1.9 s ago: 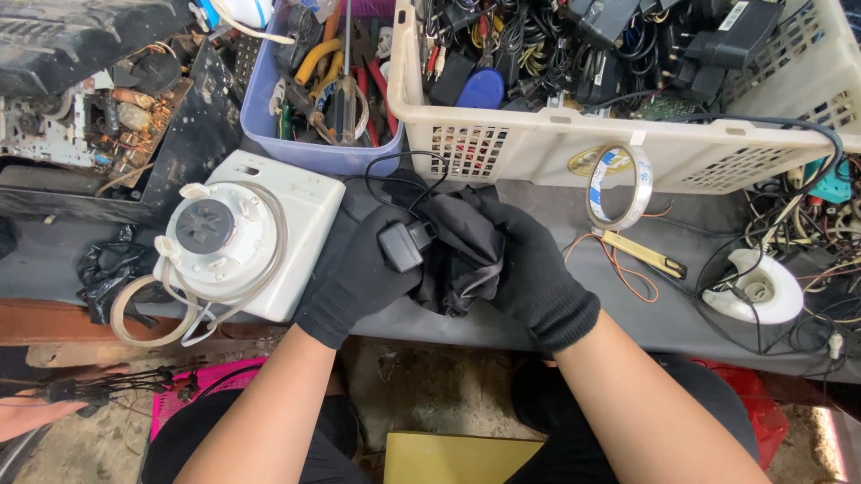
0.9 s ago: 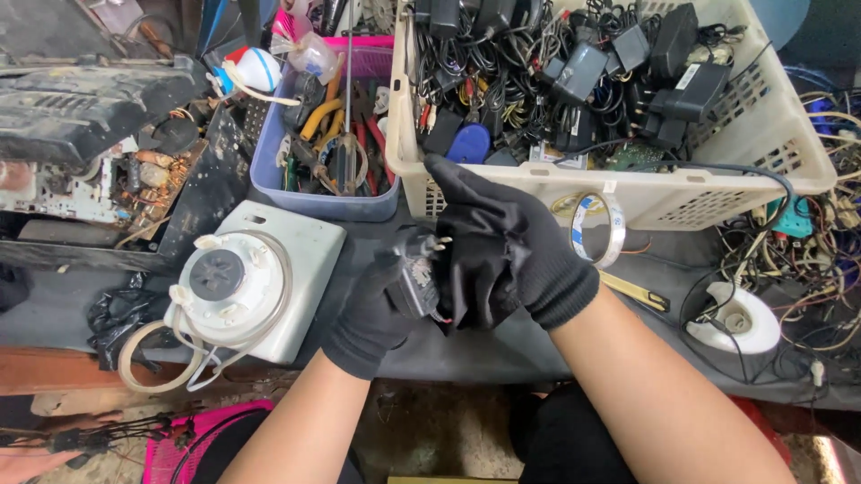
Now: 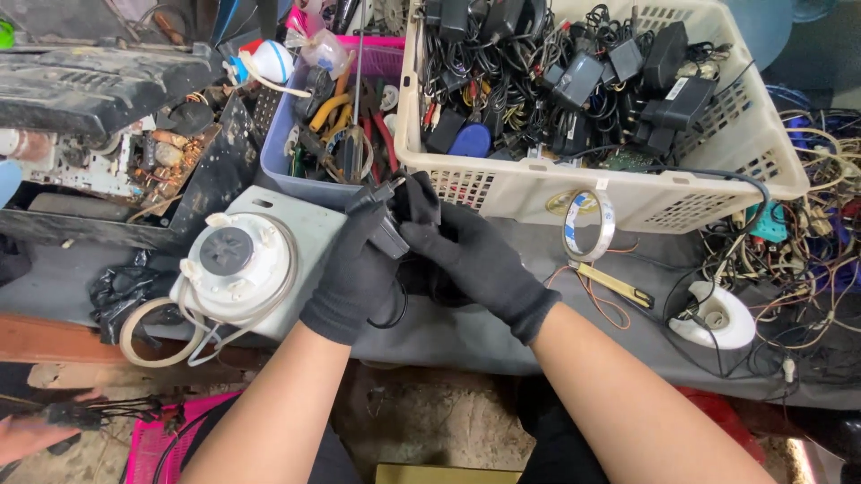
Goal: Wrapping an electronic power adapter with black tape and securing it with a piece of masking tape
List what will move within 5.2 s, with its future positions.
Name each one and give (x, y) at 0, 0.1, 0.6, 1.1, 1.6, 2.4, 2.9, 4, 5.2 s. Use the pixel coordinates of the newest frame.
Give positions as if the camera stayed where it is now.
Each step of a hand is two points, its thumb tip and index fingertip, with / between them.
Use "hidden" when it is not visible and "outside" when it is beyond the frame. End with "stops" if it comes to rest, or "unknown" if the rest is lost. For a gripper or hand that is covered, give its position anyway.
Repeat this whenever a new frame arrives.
black power adapter with cable: (386, 230) (388, 230) (378, 223) (366, 210) (350, 217) (383, 235) (386, 224) (398, 226) (409, 230)
black cloth: (424, 235) (428, 239) (443, 238) (446, 255) (418, 254) (419, 248) (448, 282) (436, 263) (445, 271)
left hand: (386, 200)/(408, 181) (363, 207)/(377, 197) (356, 182)/(384, 185) (334, 168)/(389, 161) (318, 190)/(375, 174) (370, 203)/(400, 190) (415, 212)/(392, 188) (369, 201)/(371, 203) (409, 217)/(396, 198)
right hand: (404, 226)/(412, 217) (425, 218)/(424, 217) (458, 169)/(440, 197) (461, 214)/(440, 236) (453, 215)/(452, 199) (401, 253)/(400, 232) (420, 229)/(425, 253) (426, 260)/(418, 243) (425, 229)/(423, 209)

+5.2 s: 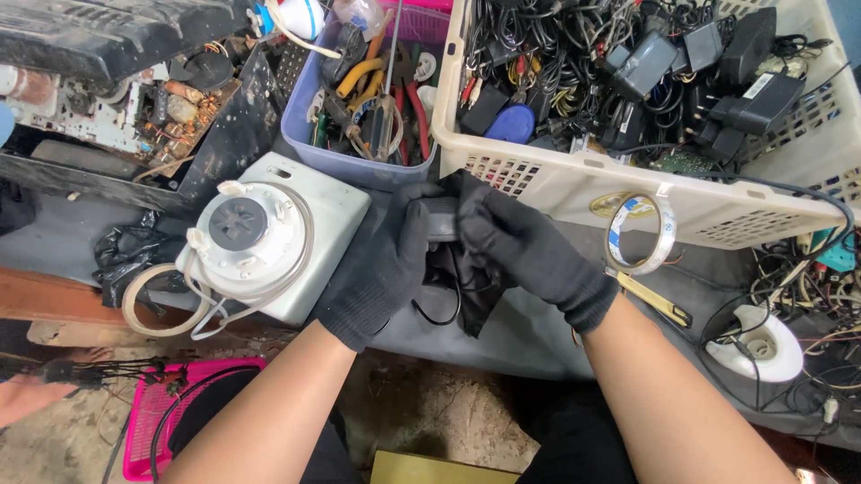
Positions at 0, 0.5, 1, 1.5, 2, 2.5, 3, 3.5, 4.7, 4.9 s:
black power adapter with cable: (439, 221) (425, 235) (422, 238) (424, 230) (422, 235) (421, 239) (406, 246) (402, 230) (421, 204) (410, 213)
black cloth: (474, 269) (463, 265) (462, 276) (462, 275) (464, 278) (463, 276) (452, 282) (443, 279) (464, 267) (464, 276)
left hand: (441, 207)/(427, 182) (415, 212)/(419, 181) (408, 208)/(415, 191) (407, 203)/(414, 196) (389, 198)/(399, 174) (401, 235)/(435, 188) (393, 217)/(419, 182) (388, 196)/(365, 177) (403, 176)/(408, 162) (419, 240)/(404, 187)
right hand: (457, 221)/(455, 197) (440, 238)/(434, 218) (429, 234)/(429, 226) (441, 235)/(464, 262) (445, 235)/(455, 258) (444, 243)/(433, 237) (429, 266)/(421, 239) (427, 246)/(424, 238) (471, 210)/(471, 238) (470, 236)/(459, 264)

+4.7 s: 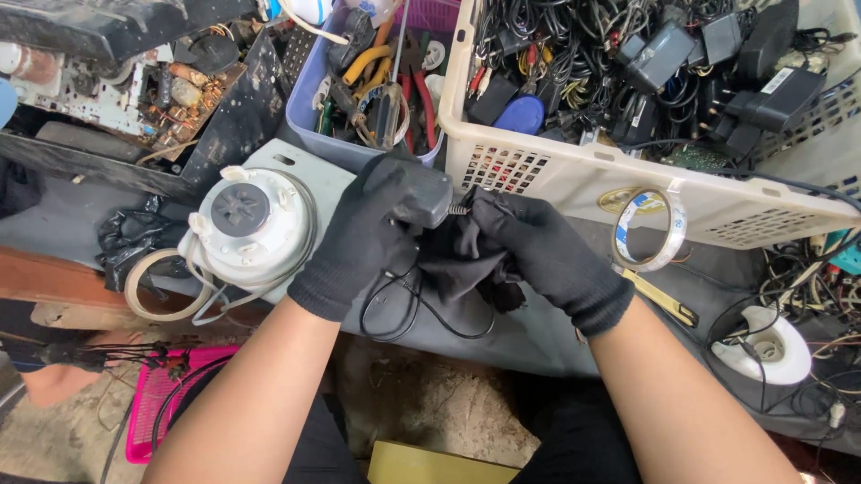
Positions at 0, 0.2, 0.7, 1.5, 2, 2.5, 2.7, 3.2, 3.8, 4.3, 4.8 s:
black power adapter with cable: (422, 196) (410, 205) (433, 228) (439, 273) (436, 274) (452, 280) (454, 287) (425, 195) (408, 183) (436, 241) (437, 180)
black cloth: (465, 261) (464, 269) (471, 256) (469, 264) (477, 262) (474, 260) (465, 267) (466, 248) (456, 248) (467, 265) (458, 244)
left hand: (404, 167)/(409, 152) (419, 233)/(405, 178) (430, 194)/(432, 186) (461, 198)/(434, 235) (451, 220)/(418, 248) (437, 204)/(426, 209) (455, 204)/(432, 223) (410, 175)/(400, 191) (400, 160)/(387, 176) (451, 239)/(422, 244) (421, 194)/(433, 155)
right hand: (472, 203)/(472, 231) (472, 229)/(460, 257) (483, 212)/(469, 225) (469, 217)/(464, 237) (486, 175)/(463, 193) (473, 225)/(454, 214) (446, 222)/(438, 236) (476, 199)/(478, 232) (474, 206)/(477, 231) (453, 233)/(453, 238) (476, 207)/(469, 220)

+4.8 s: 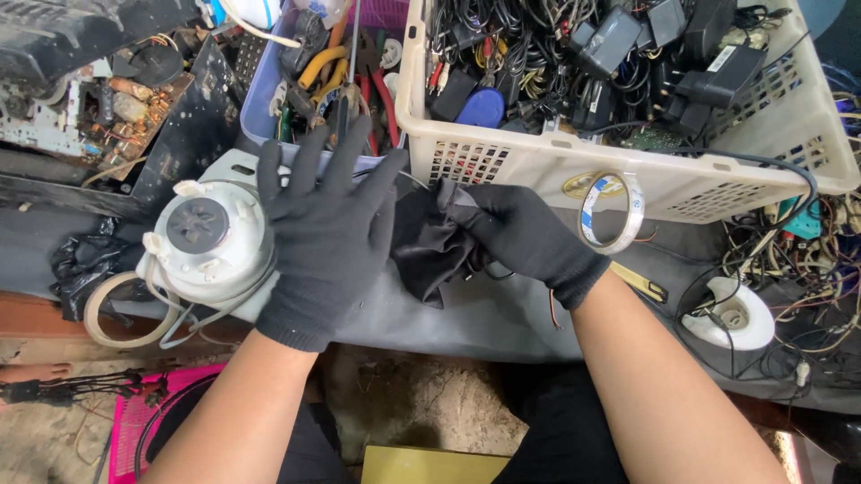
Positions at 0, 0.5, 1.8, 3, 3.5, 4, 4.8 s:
black power adapter with cable: (408, 179) (365, 241) (311, 179) (308, 169) (359, 236) (371, 201) (343, 185)
black cloth: (433, 242) (438, 241) (436, 247) (433, 256) (428, 241) (451, 217) (452, 225)
left hand: (391, 193)/(401, 154) (366, 189)/(351, 221) (414, 211)/(411, 196) (422, 224)/(402, 232) (348, 179)/(351, 200) (387, 196)/(371, 220) (424, 224)/(382, 248)
right hand: (448, 203)/(443, 217) (458, 211)/(454, 219) (440, 212)/(431, 214) (431, 210)/(443, 232) (444, 187)/(437, 206) (467, 150)/(429, 164) (490, 146)/(471, 153)

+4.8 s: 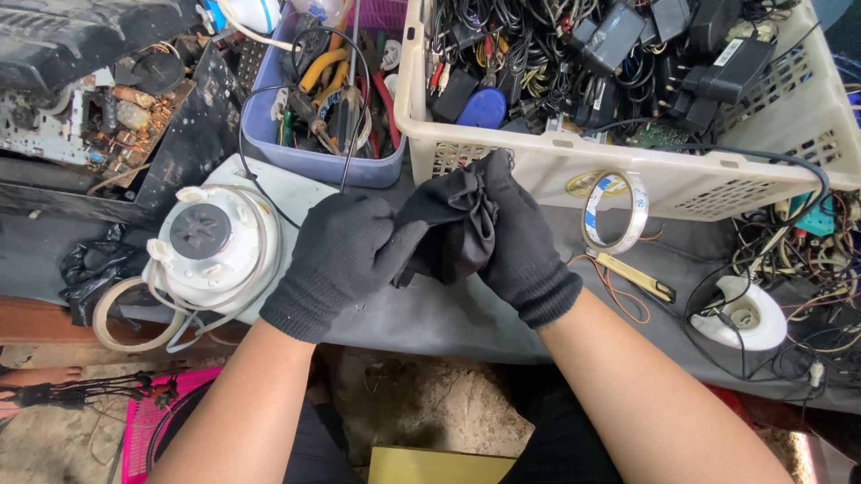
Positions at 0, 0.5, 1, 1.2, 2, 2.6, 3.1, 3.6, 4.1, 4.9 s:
black power adapter with cable: (340, 188) (332, 212) (322, 236) (320, 236) (319, 239) (320, 232) (318, 233) (318, 233) (311, 232) (319, 244)
black cloth: (451, 225) (455, 220) (463, 219) (470, 212) (436, 233) (436, 245) (433, 247) (436, 245) (448, 237) (449, 231)
left hand: (423, 224)/(381, 249) (435, 229)/(427, 223) (424, 213)/(428, 190) (418, 213)/(428, 186) (410, 217)/(428, 204) (406, 224)/(420, 218) (413, 221)/(427, 211) (421, 215)/(430, 205) (402, 216)/(414, 199) (428, 225)/(430, 228)
right hand: (487, 144)/(468, 152) (465, 160)/(453, 165) (468, 170)/(445, 178) (477, 193)/(452, 213) (440, 186)/(449, 210) (438, 176)/(444, 198) (440, 164)/(437, 189) (459, 160)/(446, 181) (456, 203)/(440, 188) (478, 156)/(461, 173)

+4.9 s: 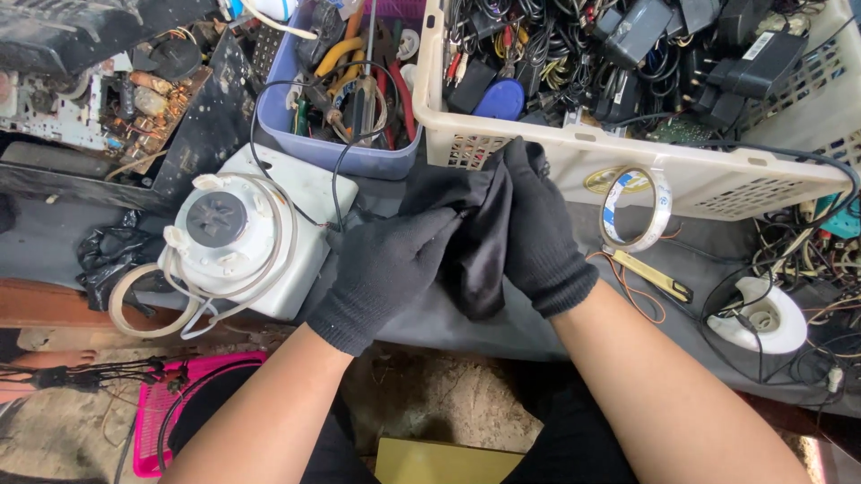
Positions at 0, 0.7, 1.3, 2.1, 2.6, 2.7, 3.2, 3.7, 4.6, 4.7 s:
black power adapter with cable: (335, 238) (334, 210) (334, 222) (406, 147) (404, 208) (401, 204) (416, 180) (466, 184) (415, 203) (417, 201)
black cloth: (474, 229) (483, 252) (461, 255) stops
left hand: (445, 221)/(447, 224) (435, 205)/(448, 191) (439, 233)/(448, 216) (409, 171)/(411, 154) (393, 160)/(398, 150) (385, 159)/(391, 153) (377, 151)/(395, 140) (465, 230)/(467, 198) (432, 212)/(420, 172) (431, 214)/(421, 177)
right hand: (498, 151)/(479, 169) (478, 244)/(502, 227) (456, 231)/(452, 202) (480, 176)/(461, 185) (392, 223)/(392, 222) (409, 233)/(408, 230) (434, 199)/(425, 216) (502, 160)/(482, 191) (448, 225)/(443, 228) (451, 221)/(444, 224)

